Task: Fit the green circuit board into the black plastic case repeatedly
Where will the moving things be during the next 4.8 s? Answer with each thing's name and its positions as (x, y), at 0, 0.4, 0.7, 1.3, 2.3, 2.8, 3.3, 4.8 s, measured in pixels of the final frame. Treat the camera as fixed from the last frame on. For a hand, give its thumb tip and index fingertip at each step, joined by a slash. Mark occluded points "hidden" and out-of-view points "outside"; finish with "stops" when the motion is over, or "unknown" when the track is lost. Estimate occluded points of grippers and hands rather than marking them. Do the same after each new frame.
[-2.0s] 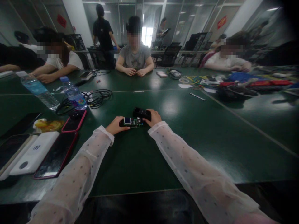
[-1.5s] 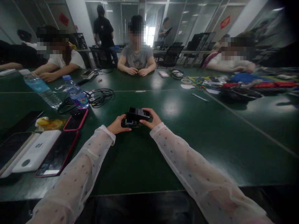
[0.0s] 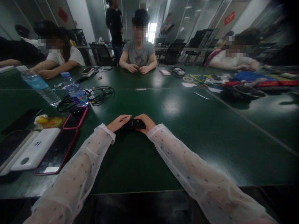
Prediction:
smartphone in dark red case: (58, 151) (58, 151) (58, 151) (58, 151) (58, 151) (61, 149) (63, 147) (72, 138)
left hand: (130, 118)/(132, 117) (130, 119)/(132, 116) (130, 120)/(132, 117) (131, 117)/(131, 120) (125, 112)/(129, 116) unknown

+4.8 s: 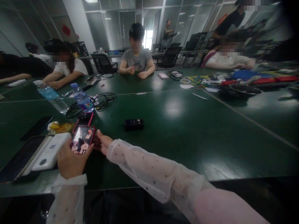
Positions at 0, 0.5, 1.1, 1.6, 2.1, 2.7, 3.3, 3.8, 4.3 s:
black plastic case: (134, 124) (134, 124) (134, 124) (134, 124) (134, 124) (137, 119) (140, 119) stops
smartphone in dark red case: (82, 141) (88, 139) (91, 135) (105, 118) (99, 116) stops
left hand: (90, 143)/(70, 137) (96, 141)/(77, 135) (99, 139)/(82, 129) (112, 119)/(99, 114) (108, 114)/(95, 110) (131, 108)/(136, 112) (135, 111)/(138, 114) stops

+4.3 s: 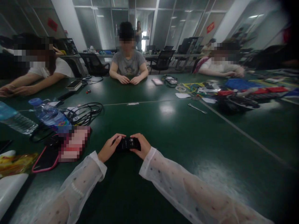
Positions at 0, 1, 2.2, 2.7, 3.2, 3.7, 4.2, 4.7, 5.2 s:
black plastic case: (128, 144) (138, 128) (142, 127) (141, 127) (141, 129) (141, 129) (142, 126) (131, 136) (128, 140)
left hand: (121, 137)/(126, 137) (125, 147)/(123, 131) (126, 148)/(125, 135) (126, 147)/(125, 132) (126, 148)/(125, 132) (126, 148)/(125, 132) (126, 148)/(125, 132) (126, 148)/(123, 132) (125, 148)/(115, 124)
right hand: (132, 149)/(131, 138) (139, 136)/(145, 126) (142, 131)/(148, 125) (142, 132)/(148, 124) (143, 133)/(147, 123) (143, 134)/(145, 124) (144, 132)/(148, 122) (135, 142)/(136, 129) (133, 146)/(132, 133)

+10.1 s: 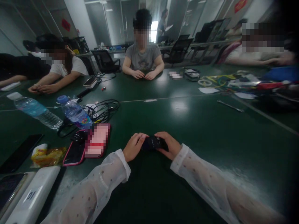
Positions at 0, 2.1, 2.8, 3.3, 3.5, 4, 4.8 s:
black plastic case: (153, 143) (173, 135) (172, 133) (171, 135) (172, 136) (161, 150) (156, 153)
left hand: (144, 135)/(149, 138) (154, 160)/(150, 144) (153, 162)/(151, 142) (153, 164)/(152, 144) (153, 164)/(153, 145) (153, 163)/(150, 144) (154, 164)/(150, 140)
right hand: (157, 147)/(155, 136) (174, 142)/(180, 130) (174, 141)/(178, 129) (174, 141)/(177, 130) (173, 142)/(177, 131) (164, 159)/(165, 144) (162, 162)/(160, 147)

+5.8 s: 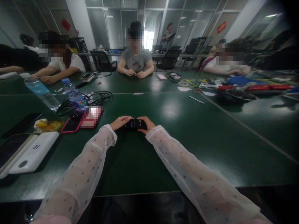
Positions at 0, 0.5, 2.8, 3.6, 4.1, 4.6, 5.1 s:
black plastic case: (135, 124) (134, 123) (147, 114) (147, 115) (150, 109) (139, 117) (138, 121)
left hand: (131, 117)/(134, 119) (130, 115)/(133, 119) (127, 114)/(131, 118) (133, 129)/(132, 116) stops
right hand: (139, 130)/(137, 119) (139, 130)/(137, 118) (149, 120)/(152, 111) (148, 121)/(152, 109) (149, 115)/(155, 106) (139, 124)/(143, 113) (140, 128)/(141, 117)

